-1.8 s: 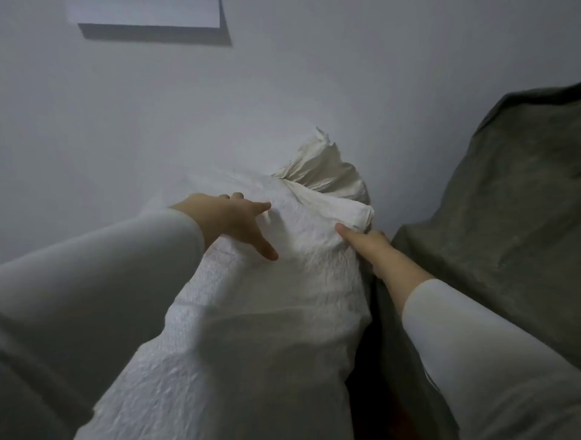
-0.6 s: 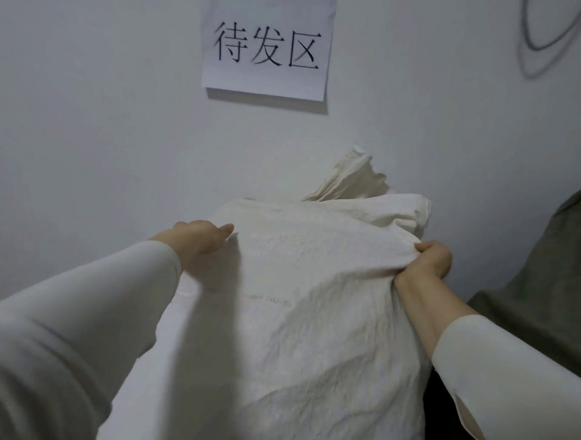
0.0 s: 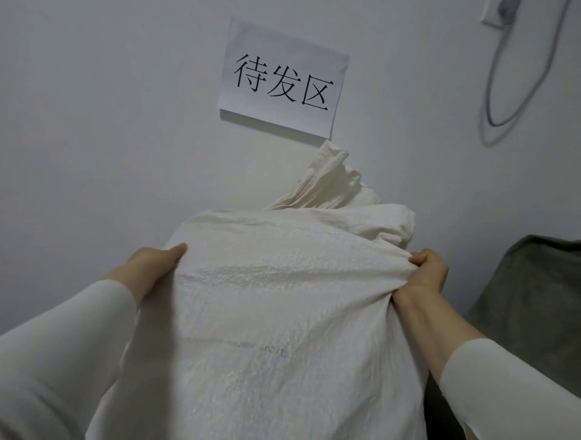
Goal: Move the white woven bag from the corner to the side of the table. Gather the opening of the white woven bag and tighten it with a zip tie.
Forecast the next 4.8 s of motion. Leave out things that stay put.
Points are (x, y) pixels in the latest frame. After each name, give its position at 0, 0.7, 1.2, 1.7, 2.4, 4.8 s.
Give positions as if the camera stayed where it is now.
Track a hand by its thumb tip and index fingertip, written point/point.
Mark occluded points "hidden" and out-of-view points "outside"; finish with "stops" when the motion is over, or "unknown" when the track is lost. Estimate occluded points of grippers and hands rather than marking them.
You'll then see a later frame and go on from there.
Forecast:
white woven bag: (277, 318) (309, 339) hidden hidden hidden hidden
right hand: (407, 261)/(423, 269) (450, 264)/(468, 272) unknown

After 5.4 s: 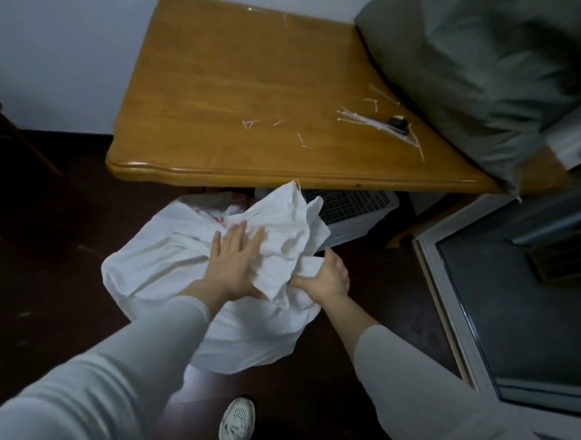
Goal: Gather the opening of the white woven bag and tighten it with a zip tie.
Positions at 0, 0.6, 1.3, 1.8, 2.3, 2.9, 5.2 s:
white woven bag: (218, 277) (243, 277) (208, 253) (180, 244) (202, 240) (218, 248) (221, 255)
left hand: (268, 287)/(260, 227) (211, 198)/(216, 196) (190, 219)/(195, 150) (199, 166)/(187, 147) (193, 161)/(199, 153) (209, 193)/(185, 209) (248, 156)/(248, 159)
right hand: (285, 275)/(324, 248) (262, 202)/(293, 129) (197, 116)/(193, 120) (239, 190)/(253, 155) (246, 153)/(234, 137) (277, 151)/(281, 159) (238, 180)/(231, 178)

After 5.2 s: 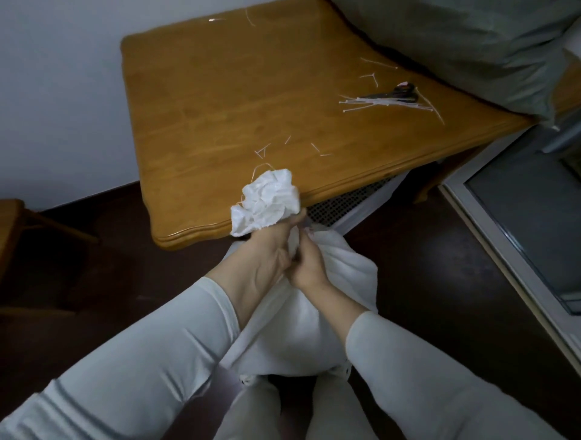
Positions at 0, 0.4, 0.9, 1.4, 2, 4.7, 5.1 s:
white woven bag: (300, 304) (288, 289) (294, 277) (292, 272) (297, 271) hidden hidden
left hand: (293, 207)/(288, 204) (305, 290)/(290, 222) (302, 257)/(296, 253) (301, 272)/(296, 253) (313, 273)/(312, 245) unknown
right hand: (287, 228)/(277, 225) (287, 261)/(291, 245) (297, 254)/(309, 248) (297, 245)/(296, 239) (306, 243)/(300, 237) (406, 121)/(410, 101) (404, 123)/(400, 107)

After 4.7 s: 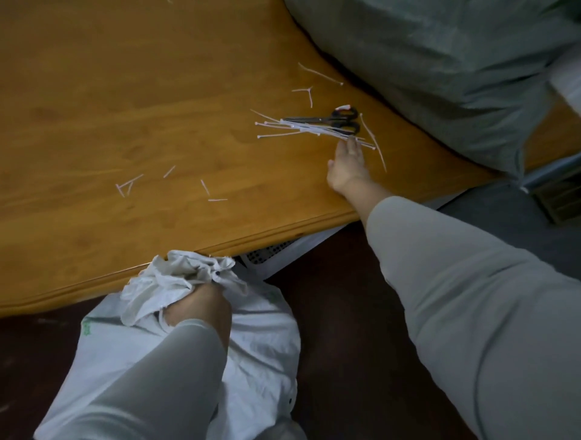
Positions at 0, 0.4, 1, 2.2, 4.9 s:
white woven bag: hidden hidden (181, 355) (120, 411) hidden
bunch of white zip ties: (307, 129) (297, 138) (264, 209) stops
single white zip tie: hidden hidden (274, 182) (160, 379) hidden
right hand: (336, 162)/(345, 134) (334, 163)/(333, 139) (293, 172)/(287, 171) (174, 391)/(172, 370) unknown

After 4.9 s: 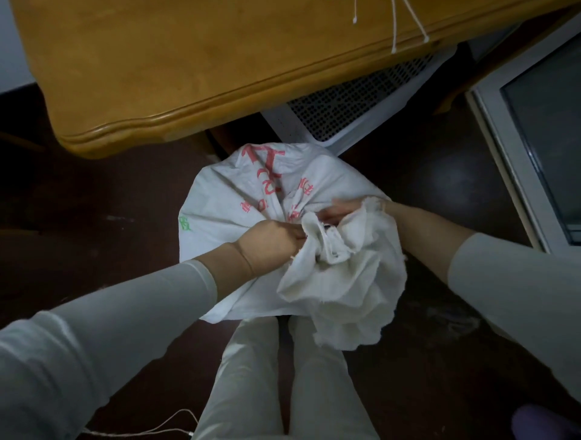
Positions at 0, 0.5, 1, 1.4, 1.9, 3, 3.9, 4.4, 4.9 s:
white woven bag: hidden (290, 241) (290, 238) (289, 232) (289, 221) (288, 224) (292, 231) stops
single white zip tie: hidden hidden (311, 227) (296, 223) (312, 207) (315, 211) (327, 220) (320, 209) (322, 217)

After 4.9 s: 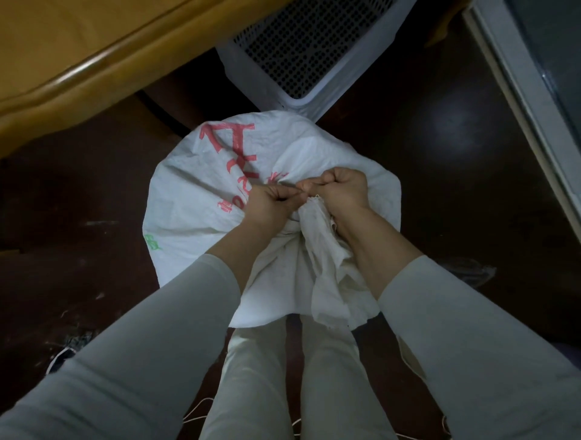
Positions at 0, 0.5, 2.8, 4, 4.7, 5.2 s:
white woven bag: (272, 218) (282, 244) (262, 239) (267, 221) (262, 211) (254, 202)
single white zip tie: (304, 191) (319, 217) (292, 206) (305, 201) (287, 193) (260, 170)
left hand: (300, 196)/(298, 191) (314, 222)/(320, 223) (281, 196)/(287, 194) (300, 199)/(297, 201) (273, 189)/(277, 190) (258, 165)/(258, 161)
right hand: (305, 191)/(323, 186) (332, 195)/(344, 207) (298, 214)/(292, 214) (306, 207)/(308, 188) (296, 190)/(288, 177) (255, 179)/(254, 178)

